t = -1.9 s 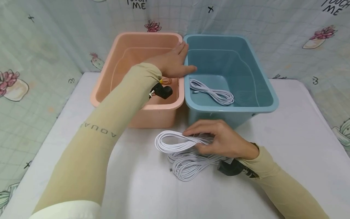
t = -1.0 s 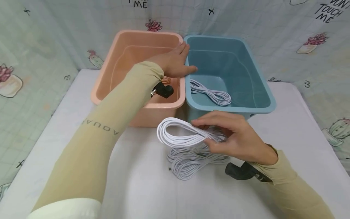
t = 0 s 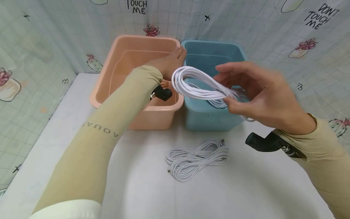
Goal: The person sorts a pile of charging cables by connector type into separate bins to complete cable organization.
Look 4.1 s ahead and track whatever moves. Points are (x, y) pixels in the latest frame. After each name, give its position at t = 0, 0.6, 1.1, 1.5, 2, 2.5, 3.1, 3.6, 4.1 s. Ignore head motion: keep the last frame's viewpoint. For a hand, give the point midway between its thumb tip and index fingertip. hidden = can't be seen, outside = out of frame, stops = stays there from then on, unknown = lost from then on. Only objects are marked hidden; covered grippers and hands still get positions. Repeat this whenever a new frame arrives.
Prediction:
coiled white charging cable: (221, 92) (226, 63) (224, 57) (221, 56) (218, 58) (217, 63) (215, 71) (208, 92) (208, 92)
right hand: (221, 89) (225, 58) (221, 51) (218, 49) (215, 54) (214, 58) (213, 61) (214, 62) (210, 62)

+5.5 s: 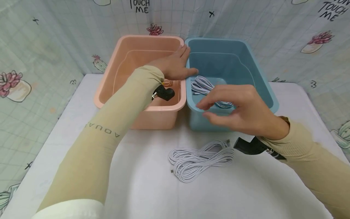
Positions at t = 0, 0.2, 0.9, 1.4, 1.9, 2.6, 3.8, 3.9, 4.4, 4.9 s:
coiled white charging cable: (205, 162) (205, 162) (205, 162) (204, 161) (205, 162) (206, 161) (208, 159) (209, 157) (213, 153) hidden
right hand: (202, 112) (199, 130) (198, 156) (198, 165) (200, 162) (201, 161) (204, 158) (204, 157) (208, 152) unknown

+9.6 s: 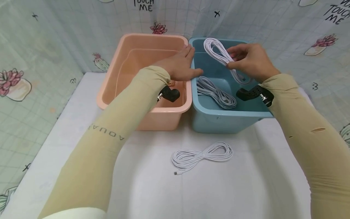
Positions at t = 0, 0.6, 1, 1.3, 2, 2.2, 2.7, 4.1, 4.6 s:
coiled white charging cable: (229, 61) (220, 90) stops
right hand: (226, 58) (226, 56) (226, 56) (224, 55) (221, 60) (219, 66) (212, 90) (193, 155) (196, 159)

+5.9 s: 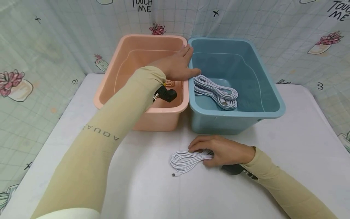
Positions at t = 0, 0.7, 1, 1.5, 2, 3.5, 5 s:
coiled white charging cable: (201, 156) (201, 156) (201, 156) (202, 153) (206, 151) (230, 139) (237, 38)
right hand: (196, 158) (194, 158) (195, 157) (196, 154) (198, 152) (228, 138) (234, 34)

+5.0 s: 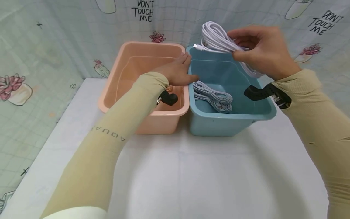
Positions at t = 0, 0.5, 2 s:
coiled white charging cable: (234, 48) (227, 52) (223, 67)
right hand: (230, 44) (223, 47) (219, 63)

